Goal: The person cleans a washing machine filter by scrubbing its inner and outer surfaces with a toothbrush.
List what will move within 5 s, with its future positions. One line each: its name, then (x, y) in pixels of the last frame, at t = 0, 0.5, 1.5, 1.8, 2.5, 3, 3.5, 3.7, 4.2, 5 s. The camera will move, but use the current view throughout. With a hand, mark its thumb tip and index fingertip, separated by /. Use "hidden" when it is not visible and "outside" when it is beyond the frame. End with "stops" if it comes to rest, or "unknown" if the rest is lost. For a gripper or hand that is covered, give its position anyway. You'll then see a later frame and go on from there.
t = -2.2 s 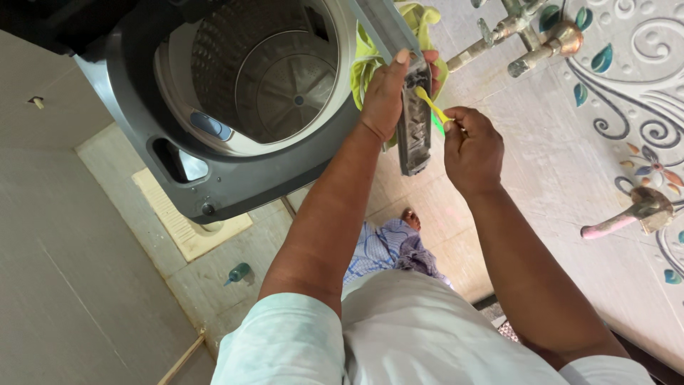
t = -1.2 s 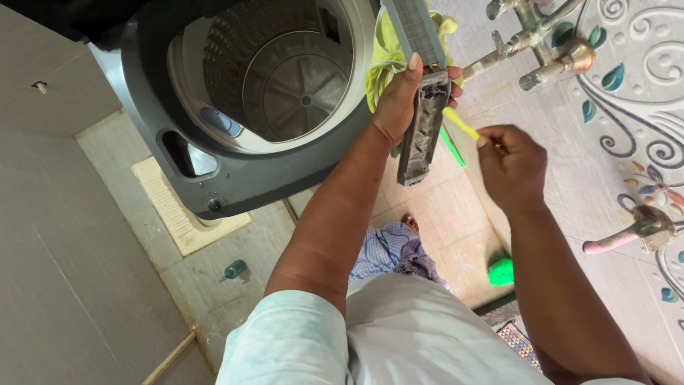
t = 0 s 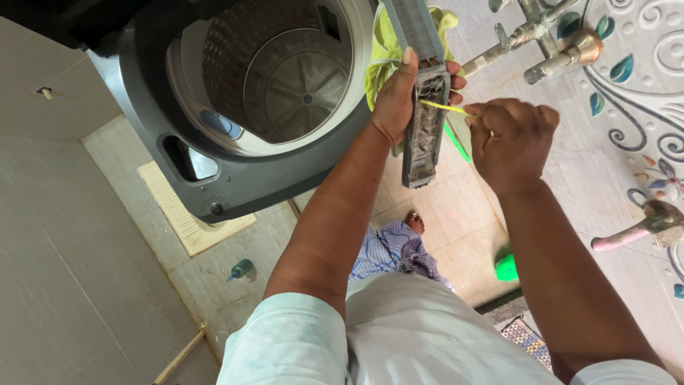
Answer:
yellow toothbrush: (460, 110) (477, 82) (469, 108) (480, 93) (477, 106) (476, 129) (462, 101) (462, 87) (474, 102) (477, 95)
left hand: (405, 51)/(454, 68) (403, 47)/(456, 67) (437, 70)/(465, 66) (438, 68)/(461, 70) (439, 71)/(462, 71) (432, 69)/(461, 70) stops
right hand: (473, 117)/(473, 118) (490, 91)/(491, 90) (485, 115)/(483, 112) (503, 105)/(497, 105) (492, 115)/(492, 115) (486, 134)/(485, 132) (475, 102)/(477, 108) (484, 90)/(486, 89) (489, 108)/(495, 110) (486, 105)/(490, 107)

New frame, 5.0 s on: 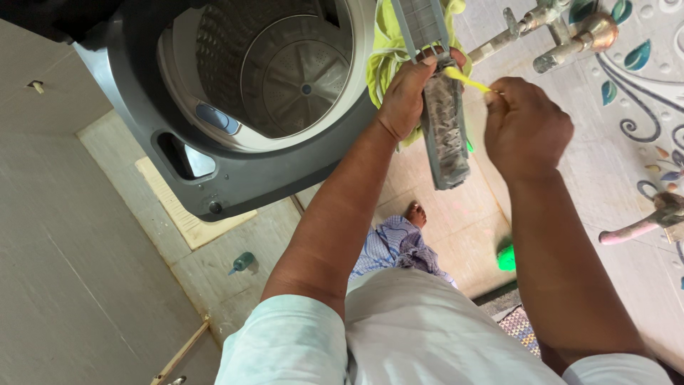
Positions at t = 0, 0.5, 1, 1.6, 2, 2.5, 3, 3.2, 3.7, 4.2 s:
yellow toothbrush: (481, 87) (487, 85) (453, 79) (464, 74) (453, 74) (467, 64) (475, 72) (475, 95) (457, 68) (433, 74)
left hand: (431, 58)/(461, 63) (440, 62)/(466, 68) (439, 61)/(465, 66) (440, 62)/(461, 69) (433, 53)/(462, 70) (435, 70)/(461, 64) (438, 70)/(461, 64) (436, 65)/(461, 66) (429, 55)/(460, 62) (428, 44)/(455, 70)
right hand: (490, 97)/(495, 98) (509, 90)/(510, 90) (491, 69)/(484, 61) (503, 73)/(506, 76) (491, 74)/(480, 65) (513, 66)/(503, 64) (510, 72)/(514, 79) (511, 98)/(503, 99) (500, 72)/(496, 74) (472, 70)/(480, 73)

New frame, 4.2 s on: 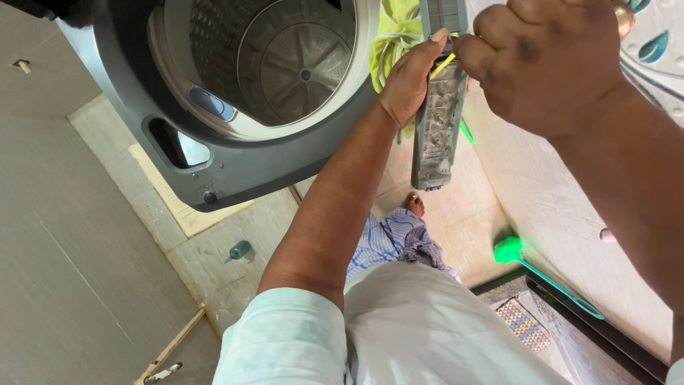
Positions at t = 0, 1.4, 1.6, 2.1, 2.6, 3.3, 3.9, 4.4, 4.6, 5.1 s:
yellow toothbrush: (447, 62) (488, 71) (486, 53) (492, 40) (513, 33) (476, 80) (490, 93) (474, 126) (469, 161) (475, 150)
left hand: (440, 32)/(466, 59) (446, 49)/(476, 54) (445, 46)/(476, 50) (441, 45)/(475, 51) (444, 43)/(478, 49) (442, 41)/(476, 51) (444, 43)/(478, 53) (444, 44)/(473, 50) (444, 45)/(472, 50) (443, 50)/(467, 47)
right hand: (488, 58)/(497, 62) (520, 72)/(528, 76) (525, 62)/(525, 60) (537, 53)/(536, 51) (548, 50)/(547, 48) (503, 93)/(494, 88) (511, 101)/(504, 98) (490, 144)/(483, 128) (475, 172)/(472, 173) (487, 158)/(488, 153)

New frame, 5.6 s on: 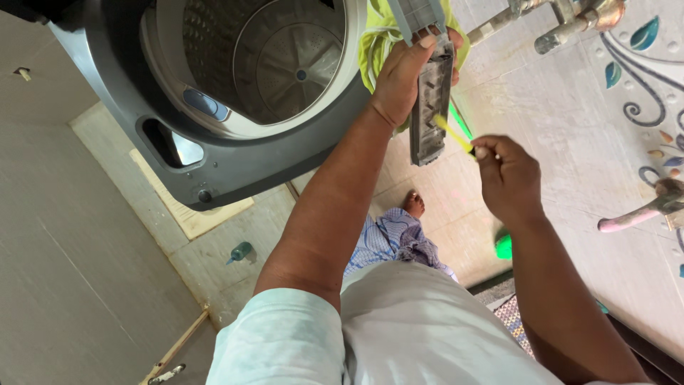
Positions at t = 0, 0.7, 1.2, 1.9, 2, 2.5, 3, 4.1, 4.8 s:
grey washing machine lint filter: (436, 51) (434, 54) (428, 49) (426, 45) (426, 45) (425, 44) (425, 43) (448, 61) (468, 116)
yellow toothbrush: (464, 143) (438, 163) (435, 170) (465, 154) (447, 133) (446, 156) (447, 172) (465, 148) (521, 79)
left hand: (428, 39)/(457, 44) (418, 31)/(457, 45) (412, 28)/(447, 41) (409, 31)/(442, 32) (410, 31)/(442, 33) (410, 33)/(437, 29) (405, 29)/(442, 32) (428, 37)/(480, 37) (454, 87)/(487, 126)
right hand: (481, 147)/(477, 142) (450, 176)/(440, 159) (448, 181)/(434, 164) (468, 172)/(469, 153) (464, 155)/(459, 133) (469, 178)/(452, 161) (470, 191)/(457, 180) (474, 165)/(467, 151) (500, 79)/(497, 78)

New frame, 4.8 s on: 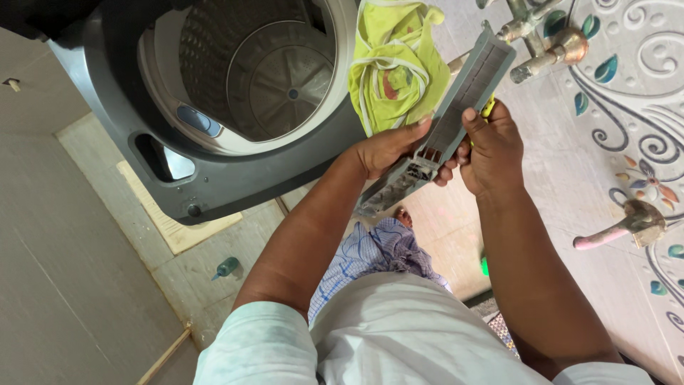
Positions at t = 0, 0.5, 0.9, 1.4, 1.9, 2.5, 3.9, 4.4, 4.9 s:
grey washing machine lint filter: (440, 141) (436, 126) (418, 120) (416, 121) (412, 119) (416, 120) (411, 119) (413, 115) (422, 116)
yellow toothbrush: (487, 108) (481, 101) (511, 114) (500, 87) (457, 42) (440, 83) (447, 63) (457, 78) (458, 99)
left hand: (425, 115)/(459, 150) (431, 82)/(462, 120) (401, 66)/(448, 97) (403, 60)/(447, 104) (400, 57)/(448, 106) (403, 63)/(447, 98) (395, 55)/(444, 83) (406, 71)/(446, 95) (419, 80)/(455, 94)
right hand: (468, 108)/(467, 106) (455, 106)/(461, 96) (517, 125)/(503, 111) (504, 109)/(510, 75) (474, 86)/(465, 48) (447, 123)/(439, 95) (469, 99)/(457, 76) (499, 109)/(475, 95) (475, 109)/(472, 106)

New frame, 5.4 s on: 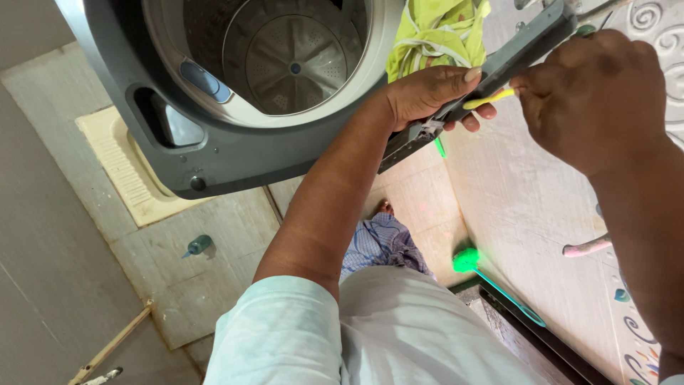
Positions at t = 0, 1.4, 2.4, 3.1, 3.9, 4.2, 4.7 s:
grey washing machine lint filter: (462, 105) (451, 107) (446, 101) stops
yellow toothbrush: (502, 94) (580, 27) (536, 43) (494, 71) (462, 87) (494, 85) (473, 145)
left hand: (477, 70)/(495, 92) (471, 52)/(495, 101) (463, 42)/(492, 92) (460, 39)/(490, 89) (461, 42)/(490, 83) (457, 38)/(494, 77) (455, 36)/(493, 82)
right hand: (542, 77)/(542, 79) (549, 53)/(577, 52) (527, 61)/(557, 53) (509, 71)/(538, 59) (487, 81)/(512, 67) (513, 92)/(535, 83) (484, 151)/(486, 141)

